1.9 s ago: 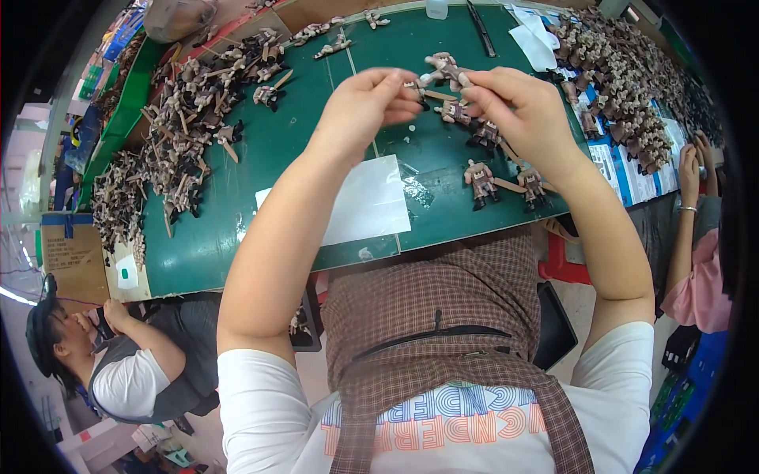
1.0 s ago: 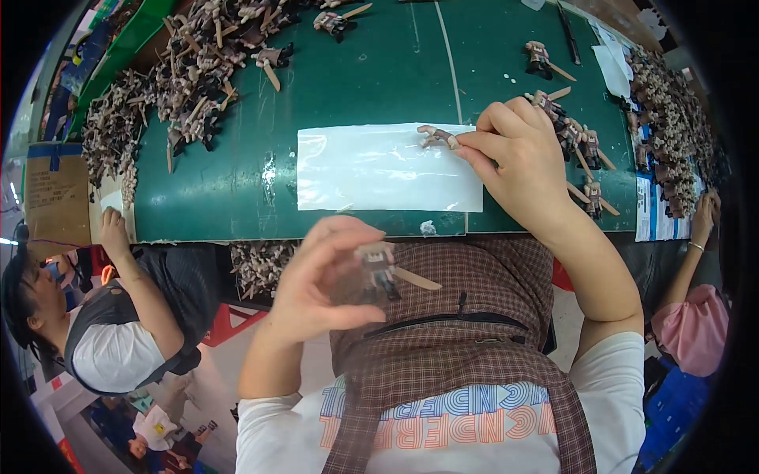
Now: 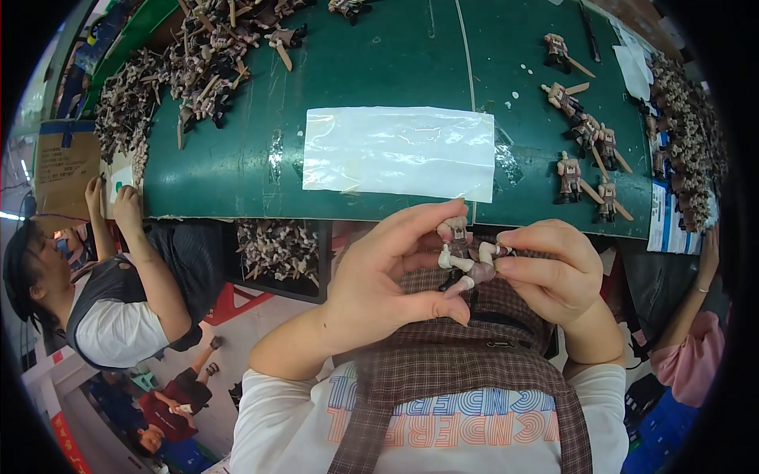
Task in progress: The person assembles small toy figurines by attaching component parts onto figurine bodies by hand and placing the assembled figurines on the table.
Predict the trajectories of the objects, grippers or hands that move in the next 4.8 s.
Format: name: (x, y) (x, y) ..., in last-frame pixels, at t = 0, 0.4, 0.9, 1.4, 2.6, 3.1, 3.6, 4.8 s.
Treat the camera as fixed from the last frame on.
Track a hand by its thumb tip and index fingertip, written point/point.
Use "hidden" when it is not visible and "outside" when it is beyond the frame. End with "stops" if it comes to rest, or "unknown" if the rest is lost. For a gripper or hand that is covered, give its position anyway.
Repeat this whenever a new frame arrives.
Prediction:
figurine body with sword: (454, 241) (458, 244) (429, 222) (432, 238) hidden hidden hidden hidden
small brown and cream figurine part: (477, 269) (473, 274) (439, 240) (435, 252) hidden hidden hidden hidden
figurine body with sword: (561, 98) (561, 98) (561, 98) (561, 98) hidden (465, 55) (379, 256) (449, 246)
small brown and cream figurine part: hidden hidden hidden hidden (559, 23) (542, 56) (443, 120) (468, 278)
left hand: (461, 323)/(452, 201) (443, 297)/(454, 205) (412, 230)/(421, 182) (411, 242)/(424, 207) (574, 118)/(550, 82) (462, 80)/(460, 38) (380, 296)/(386, 218) (465, 336)/(460, 212)
right hand: (503, 275)/(499, 261) (496, 282)/(496, 266) (465, 256)/(462, 219) (458, 262)/(458, 228) (558, 25)/(555, 13) (551, 69)/(555, 66) (473, 137)/(475, 126) (501, 284)/(496, 266)

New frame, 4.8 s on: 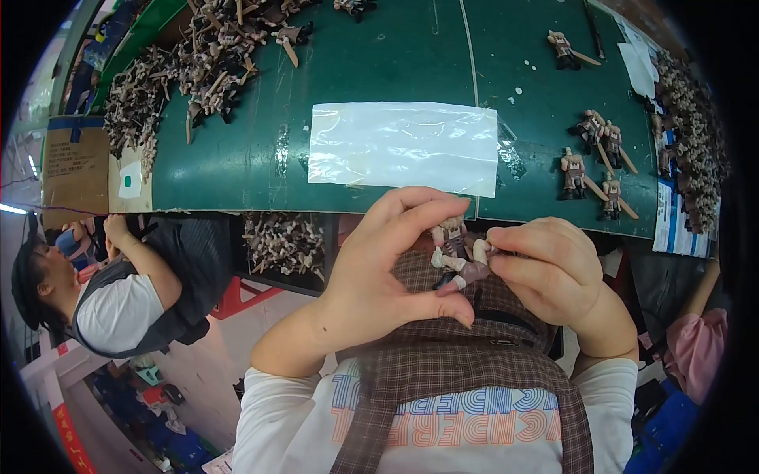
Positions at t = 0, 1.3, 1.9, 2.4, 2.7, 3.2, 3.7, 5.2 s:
figurine body with sword: (451, 237) (411, 261) hidden hidden hidden hidden hidden hidden
small brown and cream figurine part: (470, 269) (404, 267) hidden hidden hidden hidden hidden hidden
figurine body with sword: (562, 49) (562, 49) (562, 49) (575, 69) (562, 68) (367, 240) (391, 236) (411, 235)
small brown and cream figurine part: hidden hidden outside (573, 7) (562, 23) (443, 123) (455, 114) (422, 260)
left hand: (466, 329)/(462, 204) (381, 251)/(397, 217) (339, 249)/(344, 234) (582, 79)/(577, 43) (563, 86)/(560, 43) (376, 275)/(374, 203) (401, 277)/(401, 200) (395, 250)/(408, 198)
right hand: (503, 277)/(498, 258) (437, 279)/(427, 236) outside (590, 17)/(582, 4) (579, 26)/(582, 26) (478, 134)/(476, 125) (482, 127)/(482, 119) (463, 272)/(450, 254)

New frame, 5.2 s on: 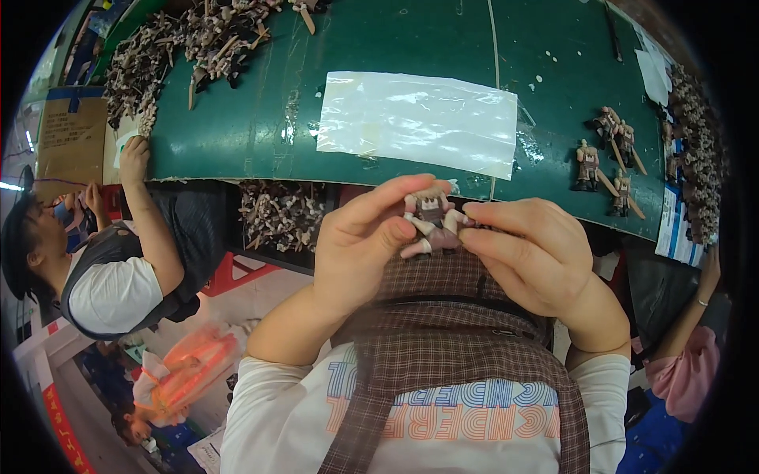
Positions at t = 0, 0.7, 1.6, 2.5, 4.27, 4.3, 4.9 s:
figurine body with sword: (429, 210) (420, 206) (288, 210) hidden hidden hidden hidden
small brown and cream figurine part: (438, 237) (428, 215) (294, 215) hidden hidden hidden hidden
figurine body with sword: (586, 164) (586, 164) (586, 164) (586, 164) (442, 201) (444, 203) (466, 222)
small brown and cream figurine part: hidden hidden hidden (587, 79) (469, 241) (470, 244) (477, 257)
left hand: (412, 224)/(426, 172) (397, 202)/(413, 172) (284, 217)/(286, 196) (583, 119)/(567, 99) (447, 271)/(438, 169) (451, 276)/(442, 172) (460, 291)/(462, 190)
right hand: (478, 254)/(469, 232) (443, 239)/(437, 194) outside (590, 94)/(581, 67) (508, 233)/(502, 221) (507, 241)/(502, 229) (502, 265)/(505, 251)

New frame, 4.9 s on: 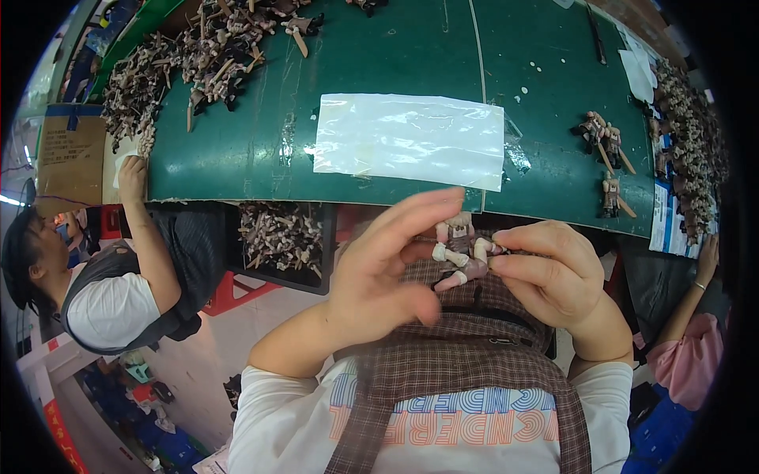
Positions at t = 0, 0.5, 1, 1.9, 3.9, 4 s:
figurine body with sword: (457, 235) (430, 214) (431, 218) (441, 220) hidden hidden
small brown and cream figurine part: (470, 267) (438, 234) (439, 228) (446, 228) hidden hidden
left hand: (455, 300)/(451, 204) (413, 226)/(421, 184) (411, 222)/(420, 191) (421, 223)/(432, 197) (578, 272)/(575, 284) (583, 267)/(577, 279)
right hand: (495, 273)/(496, 259) (469, 248)/(461, 215) (458, 250)/(451, 205) (465, 243)/(458, 205) (580, 283)/(591, 254) (583, 281)/(595, 253)

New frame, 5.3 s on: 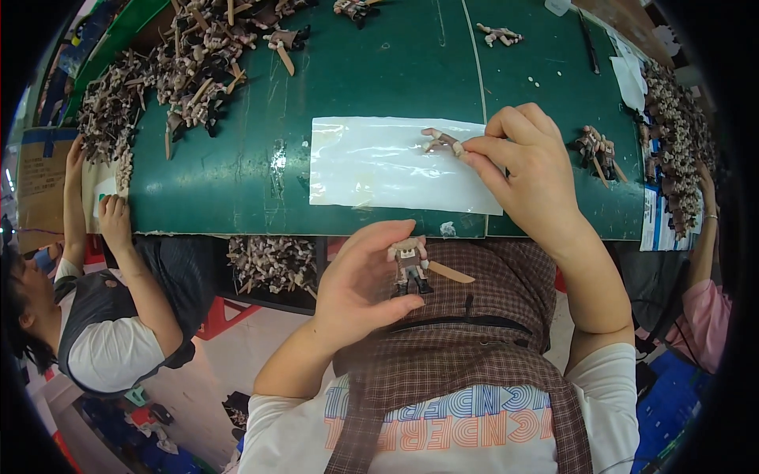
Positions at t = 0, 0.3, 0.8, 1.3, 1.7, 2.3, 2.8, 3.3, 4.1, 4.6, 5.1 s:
figurine body with sword: (410, 264) (413, 254) (442, 247) (459, 258) (453, 260) (450, 254) (295, 274) (228, 238) hidden hidden hidden
small brown and cream figurine part: (441, 141) (435, 142) (464, 285) (468, 287) (457, 282) (449, 260) (300, 280) hidden hidden hidden hidden
figurine body with sword: (588, 142) (588, 142) (588, 142) (588, 142) (588, 142) (588, 142) (588, 142) (588, 142) (588, 142) (545, 236) (438, 277)
small brown and cream figurine part: (499, 34) (499, 34) (499, 34) (499, 34) (499, 34) (499, 34) (494, 36) (524, 59) (648, 120) (534, 132) (441, 139)
left hand: (418, 307)/(404, 226) (425, 297)/(413, 212) (459, 310)/(436, 208) (474, 334)/(456, 218) (427, 275)/(444, 219) (420, 254)/(434, 224) (285, 277)/(297, 254) (225, 243)/(222, 232) (525, 212)/(555, 162) (529, 268)/(556, 217) (455, 319)/(451, 238)
right hand: (480, 157)/(480, 143) (477, 159)/(477, 146) (493, 285)/(492, 274) (493, 296)/(492, 284) (486, 294)/(487, 279) (459, 280)/(465, 244) (511, 47)/(504, 32) (537, 65)/(543, 57) (654, 139)/(647, 133) (559, 157)/(560, 142) (475, 153)/(479, 144)

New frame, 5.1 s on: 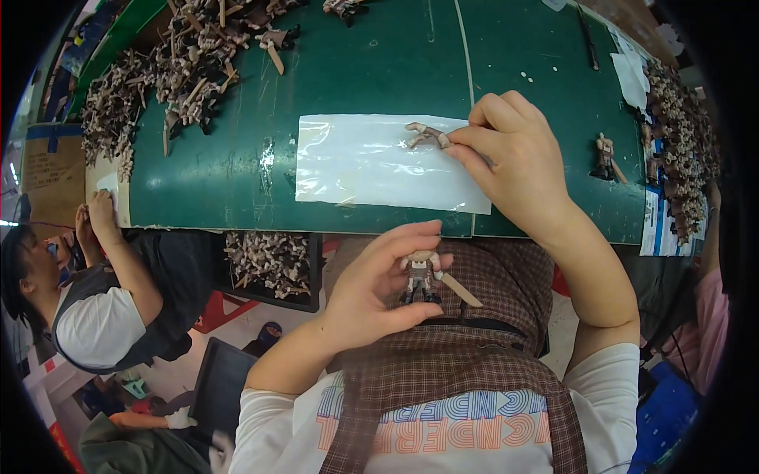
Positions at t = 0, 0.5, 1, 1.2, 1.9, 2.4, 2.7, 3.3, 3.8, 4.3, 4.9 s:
figurine body with sword: (420, 275) (411, 255) (447, 264) (452, 264) (436, 239) (450, 257) (370, 273) hidden hidden hidden hidden
small brown and cream figurine part: (428, 135) (429, 245) (470, 303) (478, 306) (463, 268) (463, 284) (359, 326) hidden hidden hidden hidden
figurine body with sword: (605, 155) (605, 155) (605, 155) (605, 155) (605, 155) (605, 155) (605, 155) (605, 155) (605, 155) (538, 194) (395, 266)
left hand: (438, 319)/(435, 236) (425, 306)/(405, 211) (461, 343)/(449, 223) (464, 348)/(449, 223) (422, 244)/(430, 198) (434, 256)/(446, 223) (350, 279)/(365, 245) (240, 413)/(236, 412) (487, 233)/(517, 202) (568, 195)/(580, 163) (403, 306)/(410, 226)
right hand: (463, 149)/(466, 140) (483, 229)/(481, 215) (498, 292)/(493, 280) (500, 295)/(496, 279) (472, 267)/(472, 245) (469, 278)/(476, 255) (464, 294)/(460, 266) (420, 296)/(405, 297) (594, 202)/(595, 185) outside outside

